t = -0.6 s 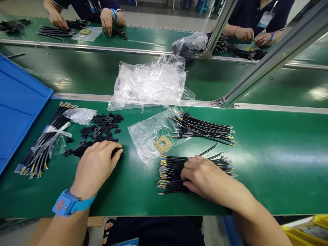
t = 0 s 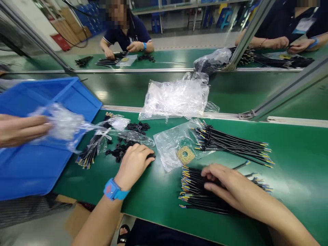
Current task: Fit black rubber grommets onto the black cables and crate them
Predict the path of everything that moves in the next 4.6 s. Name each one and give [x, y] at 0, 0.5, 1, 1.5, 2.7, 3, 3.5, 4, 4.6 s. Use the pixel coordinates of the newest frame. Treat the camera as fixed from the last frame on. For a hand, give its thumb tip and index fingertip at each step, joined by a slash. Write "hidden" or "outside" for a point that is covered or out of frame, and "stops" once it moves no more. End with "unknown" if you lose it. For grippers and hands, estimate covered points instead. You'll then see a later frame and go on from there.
black cable with colored wire ends: hidden hidden [202, 159] [202, 157] [199, 173] [200, 173] [221, 160] [200, 175] [230, 144]
black rubber grommet: hidden hidden [164, 137] [174, 147] [190, 171] [191, 171] [202, 156] [191, 173] hidden
left hand: [151, 156]/[151, 154] [154, 153]/[156, 154] [167, 139]/[164, 135] [176, 148]/[174, 145] [190, 173]/[191, 168] [192, 174]/[193, 170] [169, 155]/[168, 148] [191, 174]/[189, 173] [154, 148]/[151, 142]
right hand: [206, 183]/[203, 180] [211, 196]/[210, 201] [204, 160]/[198, 159] [206, 159]/[197, 153] [197, 172]/[193, 173] [196, 172]/[192, 175] [212, 158]/[209, 156] [196, 174]/[192, 173] [226, 143]/[221, 135]

